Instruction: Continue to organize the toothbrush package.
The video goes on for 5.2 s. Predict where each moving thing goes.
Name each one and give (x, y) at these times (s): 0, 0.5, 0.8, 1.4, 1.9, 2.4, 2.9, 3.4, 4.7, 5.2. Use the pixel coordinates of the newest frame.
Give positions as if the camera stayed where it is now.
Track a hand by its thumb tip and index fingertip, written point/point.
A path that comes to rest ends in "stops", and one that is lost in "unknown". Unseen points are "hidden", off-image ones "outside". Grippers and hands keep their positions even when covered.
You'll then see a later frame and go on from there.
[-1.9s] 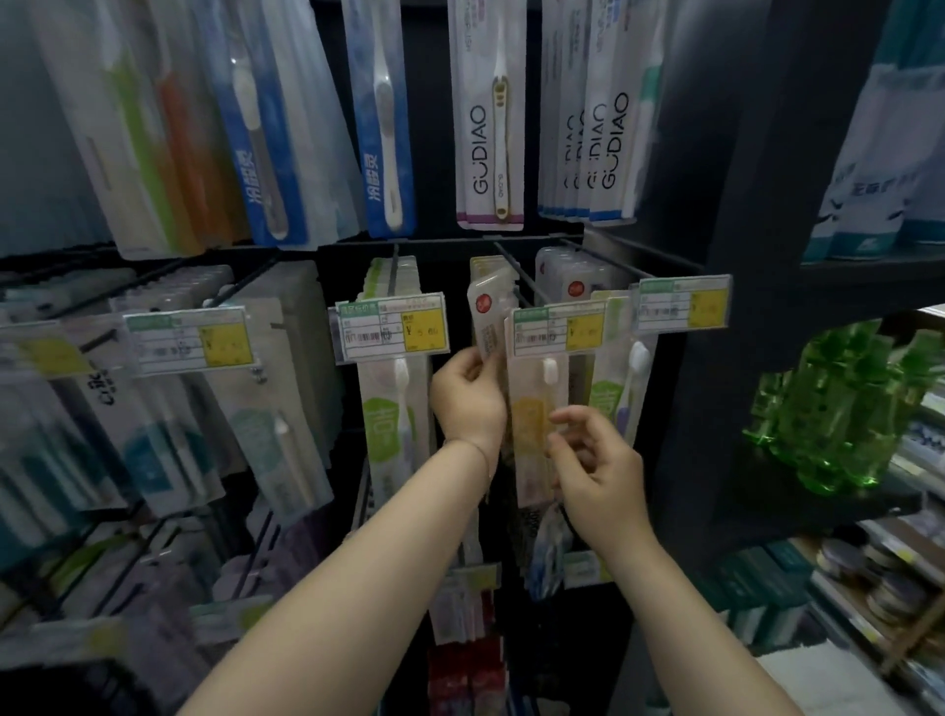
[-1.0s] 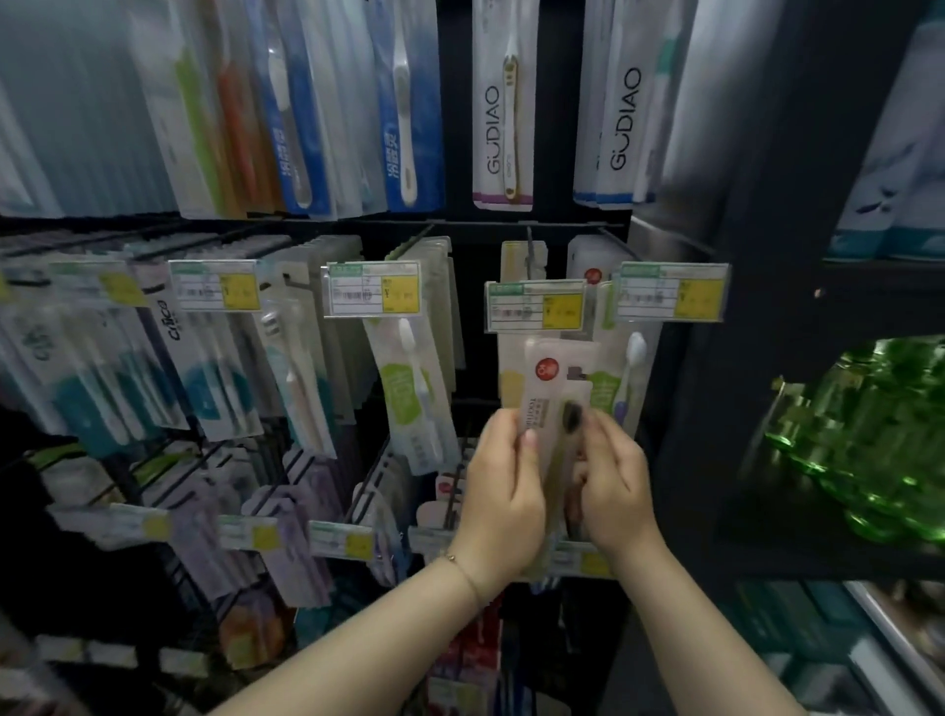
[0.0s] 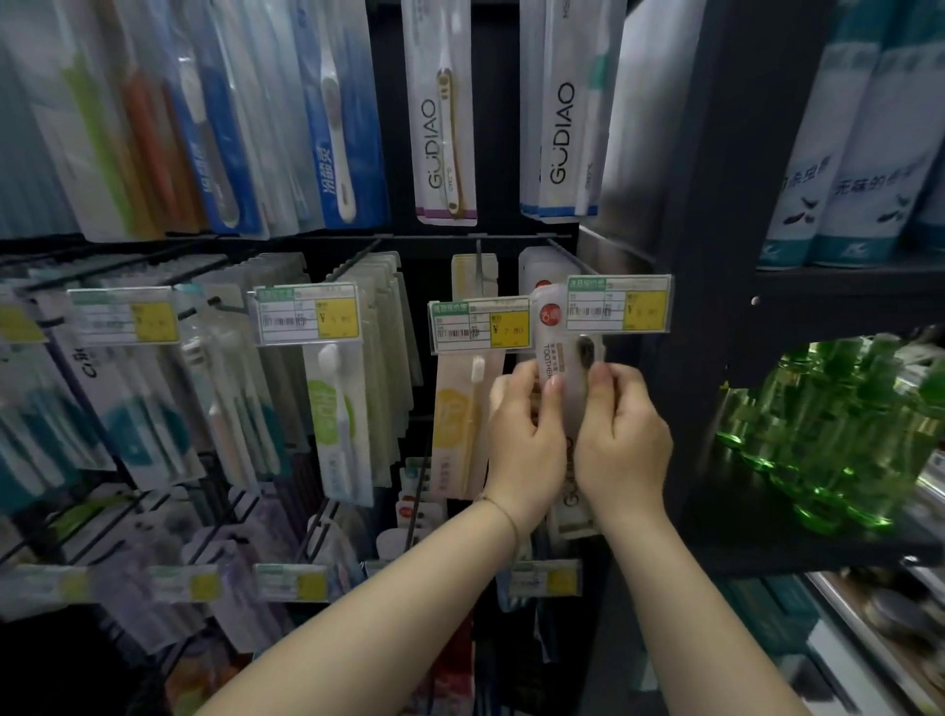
white GuDiao pack with olive-green toothbrush: (570, 406) (571, 414) (570, 407) (573, 392) (575, 387) (567, 381) (568, 388) (578, 398) stops
green-label pack with purple toothbrush: hidden hidden hidden (549, 389) (552, 382) (541, 377) (493, 422) (477, 440) (351, 449) (352, 411)
left hand: (557, 374)/(572, 369) (539, 365)/(554, 353) (542, 362)/(542, 362) (545, 350)/(536, 360) (541, 353)/(543, 364) (529, 356)/(525, 367) (481, 395)/(475, 401) (449, 417)/(445, 426) (339, 446)/(353, 446) (335, 393)/(351, 401)
right hand: (600, 367)/(581, 376) (609, 374)/(587, 389) (578, 374)/(583, 389) (576, 382)/(579, 379) (578, 379)/(582, 375) (574, 378)/(573, 373) (546, 415)/(585, 375) (479, 451)/(483, 434) (353, 441)/(361, 443) (356, 388)/(363, 387)

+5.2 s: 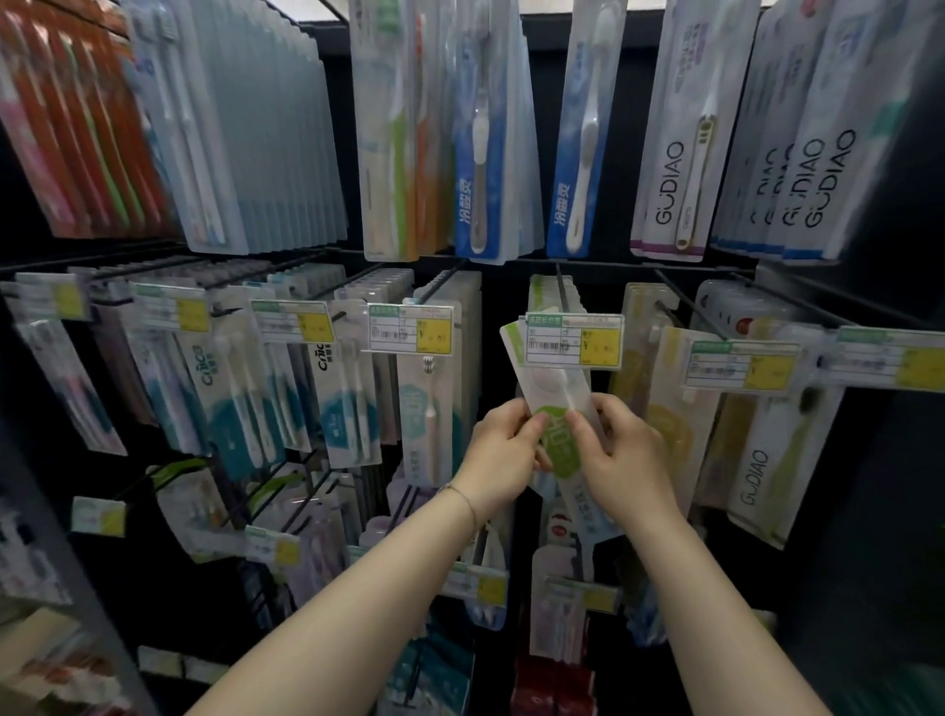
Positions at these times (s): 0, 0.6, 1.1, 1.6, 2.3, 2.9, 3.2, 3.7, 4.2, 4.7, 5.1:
green-label pack with purple toothbrush: (561, 431) (577, 424) (606, 413) (597, 443) (558, 429) (548, 410) stops
left hand: (542, 411)/(559, 420) (559, 406)/(577, 406) (589, 400)/(609, 402) (578, 405)/(591, 410) (532, 411)/(526, 413) (441, 407)/(444, 421) (377, 399)/(384, 408) (395, 395)/(408, 367) (400, 379)/(421, 359) (410, 365)/(423, 370) (410, 363)/(425, 367)
right hand: (572, 410)/(572, 409) (589, 402)/(594, 410) (621, 389)/(629, 395) (606, 400)/(591, 418) (577, 423)/(565, 431) (522, 431)/(526, 423) (461, 417)/(457, 411) (479, 396)/(476, 375) (464, 375)/(448, 363) (468, 365)/(445, 359) (461, 380)/(450, 369)

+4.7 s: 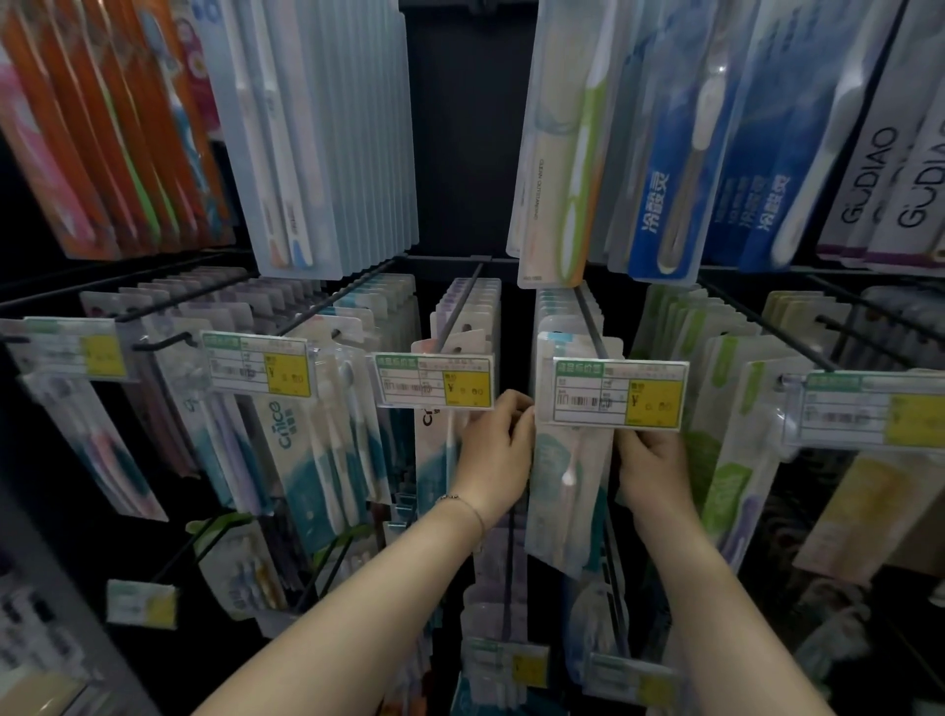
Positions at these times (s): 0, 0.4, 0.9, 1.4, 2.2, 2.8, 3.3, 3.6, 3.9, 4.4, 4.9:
GuDiao pack with pink toothbrush: hidden hidden hidden (562, 395) (503, 453) (501, 576) (680, 632) (874, 644) outside outside outside
left hand: (529, 407)/(540, 411) (530, 405)/(544, 407) (547, 417)/(560, 410) (552, 423)/(555, 415) (498, 447)/(492, 470) (482, 553)/(482, 561) (644, 593)/(647, 588) (818, 616)/(815, 604) outside outside outside
right hand: (607, 408)/(590, 405) (598, 426)/(584, 412) (608, 409)/(596, 402) (608, 397)/(605, 406) (625, 458)/(609, 438) (562, 576)/(553, 540) (677, 605)/(684, 608) (851, 608)/(853, 614) outside outside outside

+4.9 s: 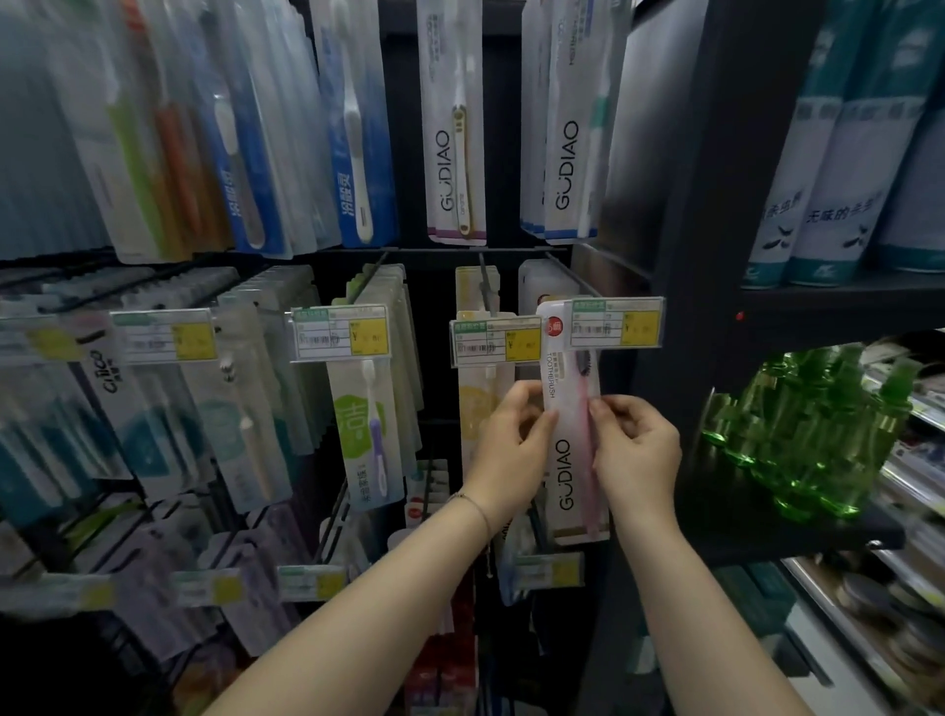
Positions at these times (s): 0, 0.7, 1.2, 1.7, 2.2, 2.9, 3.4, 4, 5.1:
GuDiao pack with pink toothbrush: (573, 422) (586, 415) (585, 401) stops
yellow toothbrush pack: (481, 402) (481, 402) (472, 380) (496, 375) (501, 376) (479, 435) (489, 406) (479, 391) (457, 406)
left hand: (554, 405)/(560, 388) (562, 405)/(570, 383) (518, 370)/(526, 376) (533, 359)/(540, 361) (527, 363)/(532, 366) (457, 408)/(460, 415) (471, 384)/(471, 379) (462, 412)/(452, 389) (210, 494)/(205, 500)
right hand: (597, 396)/(588, 400) (597, 419)/(589, 405) (576, 426)/(568, 421) (568, 426)/(559, 422) (554, 423)/(544, 416) (497, 416)/(485, 427) (505, 372)/(494, 388) (494, 416)/(507, 400) (250, 478)/(257, 486)

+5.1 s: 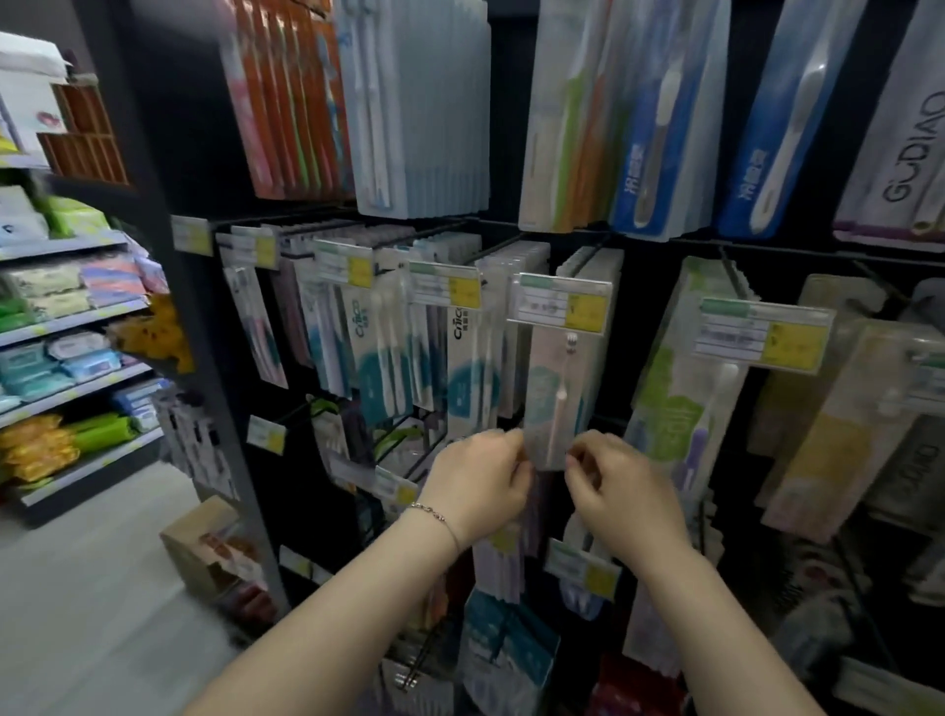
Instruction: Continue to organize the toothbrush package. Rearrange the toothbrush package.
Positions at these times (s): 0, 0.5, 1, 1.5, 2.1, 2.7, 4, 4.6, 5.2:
pink-topped Cojco twin toothbrush pack: (472, 362) (472, 362) (472, 362) (468, 355) (474, 349) (435, 371) (249, 340) (256, 322) (272, 318)
left hand: (529, 455)/(519, 458) (470, 410)/(468, 408) (448, 374)/(440, 374) (455, 352)/(446, 353) (461, 341)/(461, 351) (424, 375)/(435, 364) (240, 341)/(248, 331) (236, 307)/(247, 309) (251, 303)/(257, 303)
right hand: (567, 453)/(569, 462) (496, 405)/(503, 408) (476, 387)/(489, 389) (466, 362)/(493, 352) (475, 346)/(492, 337) (434, 374)/(442, 378) (248, 333)/(255, 332) (256, 305)/(259, 306) (268, 307)/(271, 307)

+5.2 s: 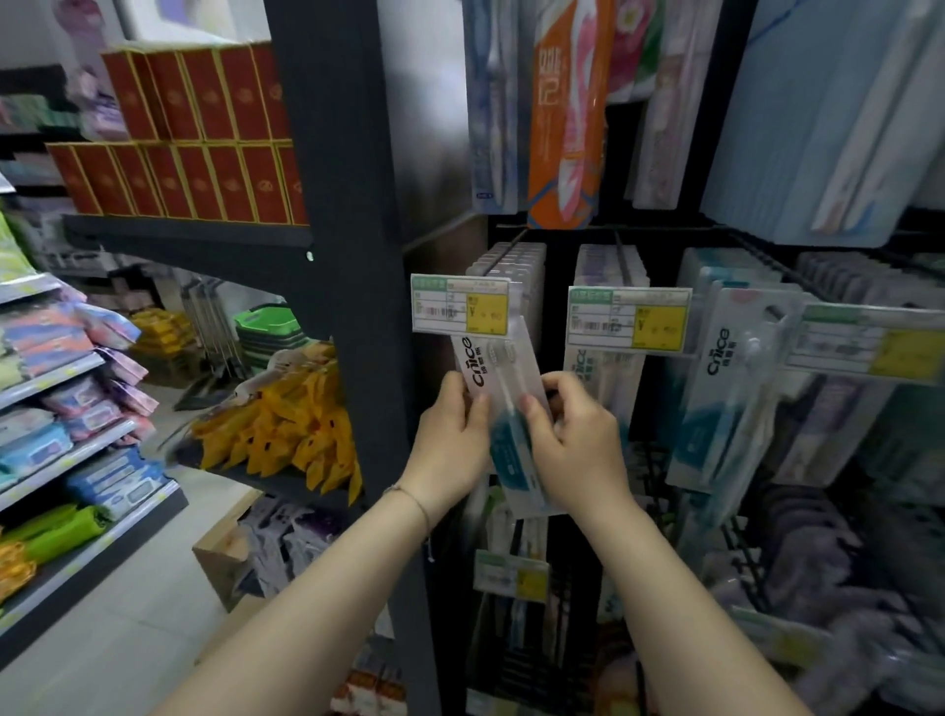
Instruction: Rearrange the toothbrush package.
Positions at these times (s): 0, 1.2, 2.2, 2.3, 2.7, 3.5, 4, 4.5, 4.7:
pink-topped Cojco twin toothbrush pack: (506, 406) (484, 398) stops
teal Cojco twin white toothbrush pack: hidden hidden hidden hidden hidden outside outside (924, 507) (878, 506)
left hand: (487, 391)/(487, 388) (676, 473)/(666, 454) (941, 529)/(911, 511) outside/(914, 503) outside outside (912, 454)/(913, 466) (879, 497)/(875, 510) (853, 505)/(849, 520)
right hand: (526, 396)/(525, 394) (687, 484)/(691, 471) outside outside outside outside outside outside (922, 486)/(912, 513)

